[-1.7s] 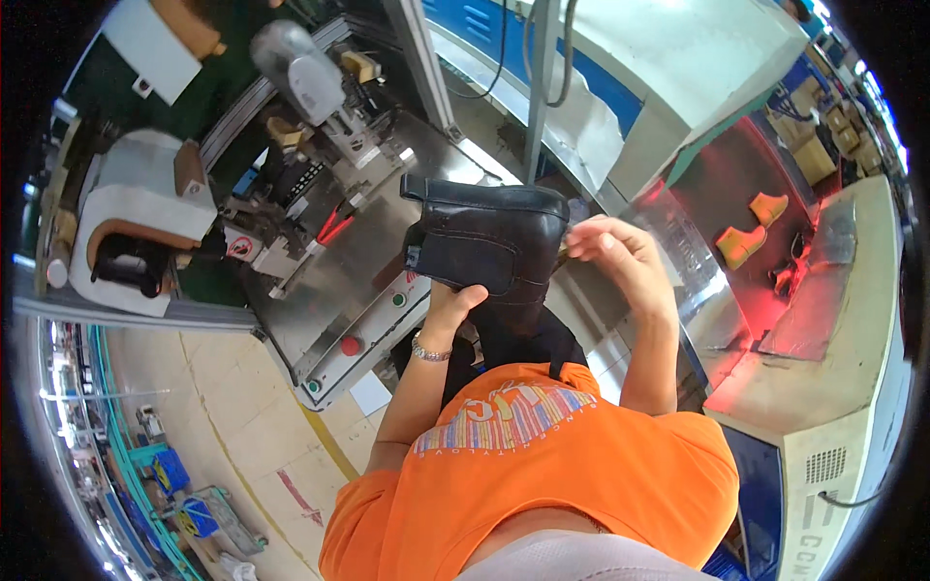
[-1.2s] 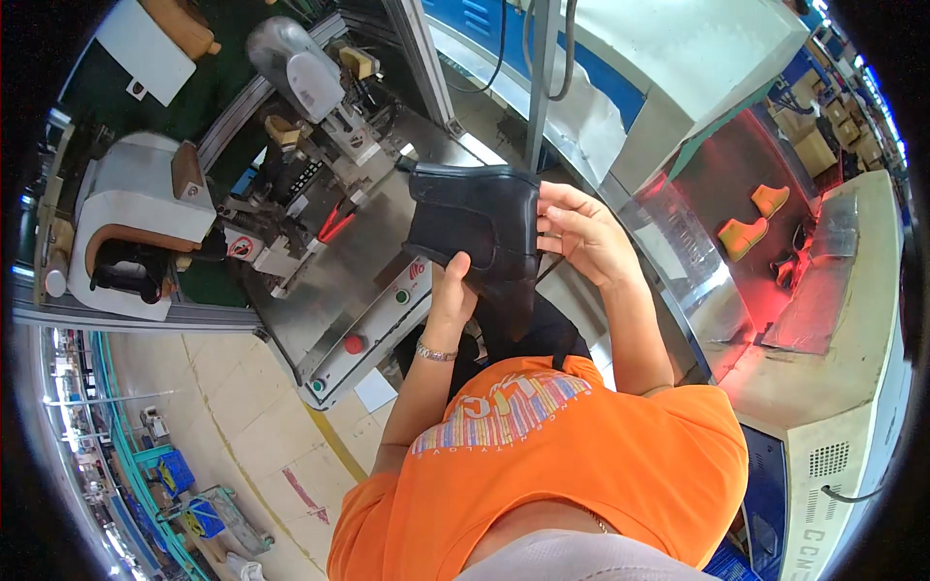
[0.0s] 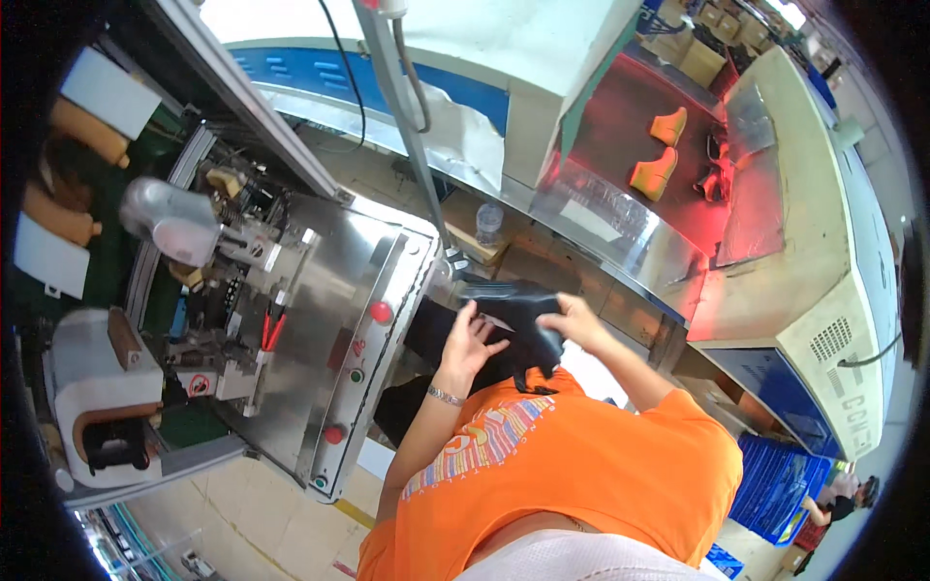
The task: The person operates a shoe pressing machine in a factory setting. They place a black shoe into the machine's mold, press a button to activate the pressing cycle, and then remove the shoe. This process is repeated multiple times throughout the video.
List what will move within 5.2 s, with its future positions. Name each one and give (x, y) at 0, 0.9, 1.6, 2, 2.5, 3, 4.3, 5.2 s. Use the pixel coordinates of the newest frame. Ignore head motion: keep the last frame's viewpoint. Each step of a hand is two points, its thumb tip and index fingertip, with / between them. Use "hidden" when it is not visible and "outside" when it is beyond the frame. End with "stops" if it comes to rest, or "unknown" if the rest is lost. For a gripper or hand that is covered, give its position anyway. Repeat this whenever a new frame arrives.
black leather boot upper: (516, 322) (620, 92) stops
left hand: (466, 303)/(477, 306) (418, 366)/(416, 359) (416, 374)/(415, 368) (403, 369)/(414, 364) (412, 366)/(426, 365) (417, 366)/(426, 363) (421, 367)/(427, 365) (424, 362)/(431, 357)
right hand: (542, 319)/(541, 310) (506, 242)/(502, 240) (410, 380)/(407, 385) (409, 380)/(407, 385) (426, 392)/(423, 397) (437, 394)/(428, 396) (426, 387)/(424, 391) (431, 379)/(427, 384)

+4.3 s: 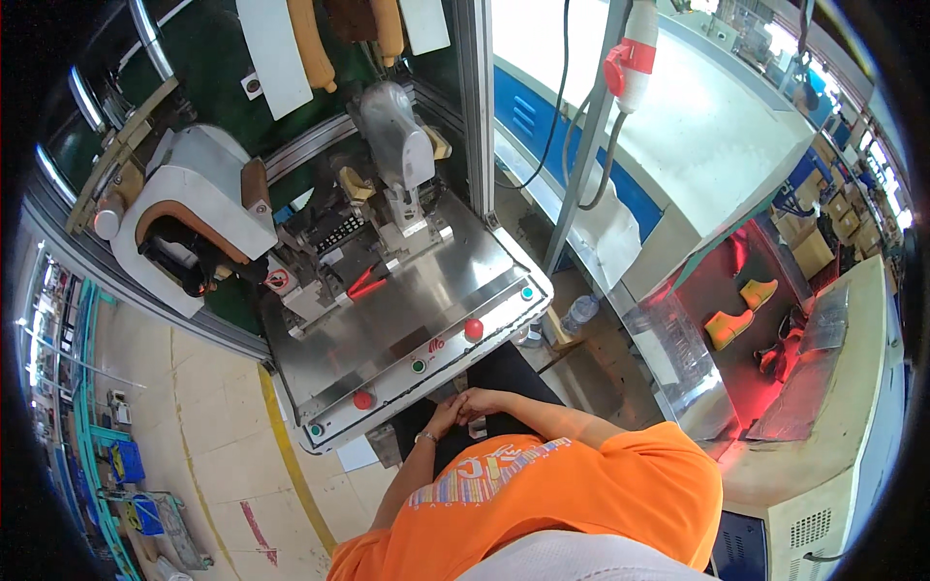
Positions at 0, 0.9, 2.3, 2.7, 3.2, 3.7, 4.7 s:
black leather boot upper: (186, 257) (186, 257) (189, 288) (216, 264) (214, 277) (292, 446) (497, 323)
left hand: (466, 395)/(468, 397) (469, 393)/(474, 393) (177, 318)/(168, 308) (160, 218)/(154, 211) (141, 242)/(133, 234) (212, 406)/(201, 400) (485, 269)/(483, 261)
right hand: (458, 414)/(454, 416) (466, 410)/(459, 412) (467, 390)/(460, 390) (467, 384)/(460, 384) (467, 385)/(459, 383) (430, 368)/(416, 373) (506, 371)/(557, 307)

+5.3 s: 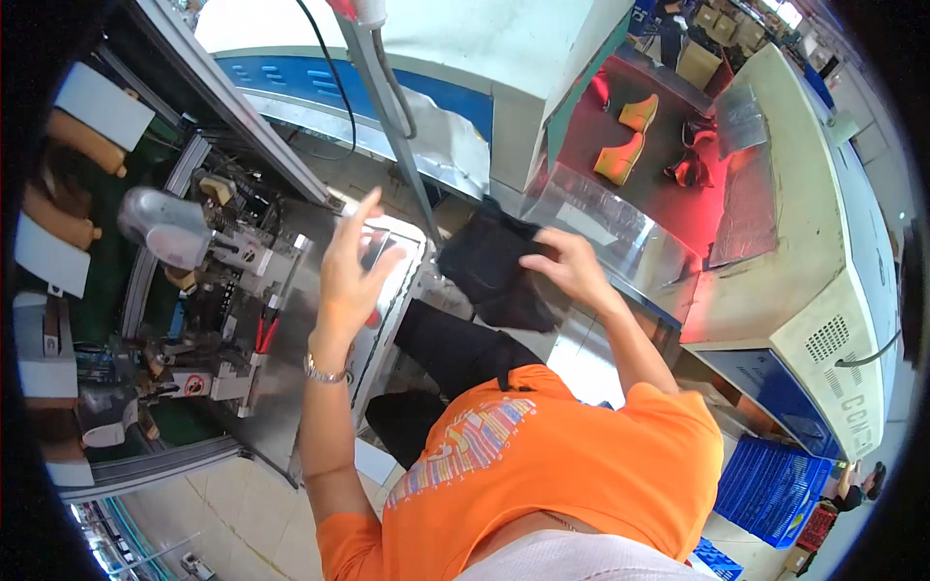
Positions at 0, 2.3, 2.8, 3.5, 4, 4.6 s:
black leather boot upper: (497, 266) (587, 122) stops
left hand: (395, 250)/(376, 203) (414, 394)/(411, 390) (411, 392)/(409, 389) stops
right hand: (528, 263)/(541, 249) (847, 404)/(851, 412) (409, 212)/(409, 212) (551, 397)/(544, 399) (517, 399)/(517, 399) (507, 402)/(504, 404)

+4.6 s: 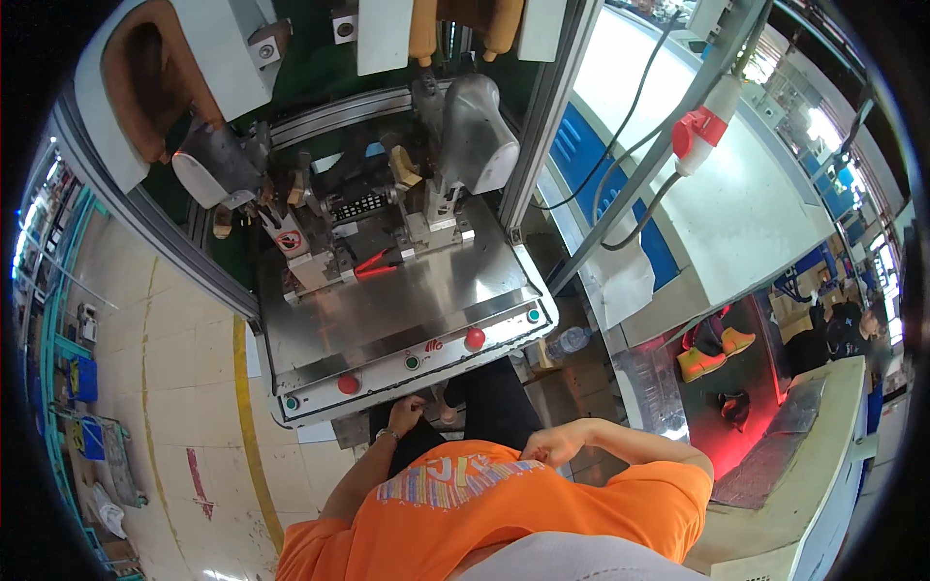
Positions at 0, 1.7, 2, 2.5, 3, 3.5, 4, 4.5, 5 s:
left hand: (422, 409)/(423, 402) (418, 401)/(416, 395) (395, 436)/(393, 427) (294, 389)/(284, 383) (291, 381)/(284, 379) (292, 382)/(287, 380) (292, 381)/(285, 379) (291, 382)/(284, 381) (281, 376)/(274, 374)
right hand: (540, 482)/(533, 482) (545, 301)/(550, 293) (551, 302)/(556, 295) (548, 303)/(554, 295) (549, 305)/(555, 297) (548, 304)/(554, 297) (546, 305)/(553, 296) (549, 306)/(555, 298) (541, 304)/(548, 297)

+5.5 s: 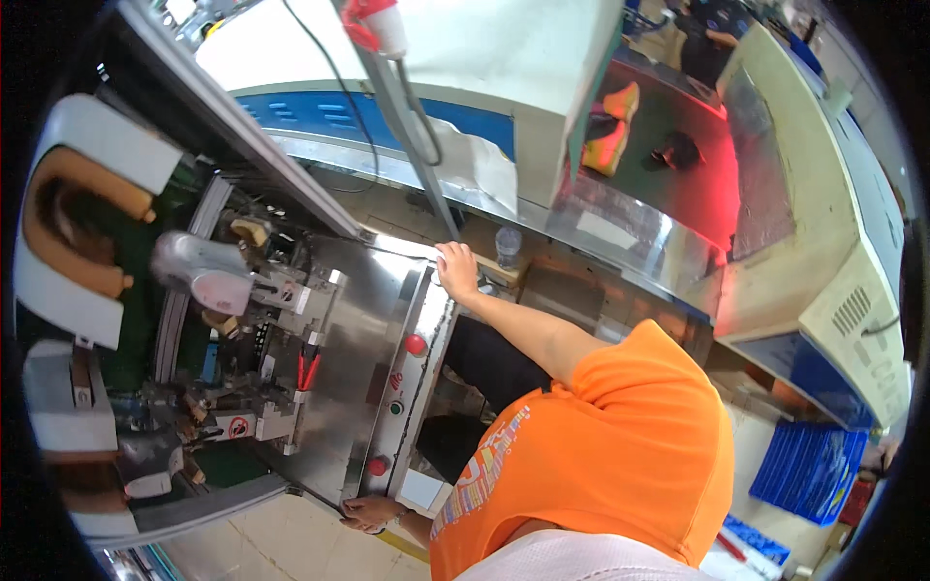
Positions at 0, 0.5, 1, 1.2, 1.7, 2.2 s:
right hand: (439, 259)/(439, 248) (444, 256)/(444, 246) (447, 253)/(449, 244) (447, 252)/(452, 241) (448, 252)/(458, 236) (449, 251)/(457, 244)

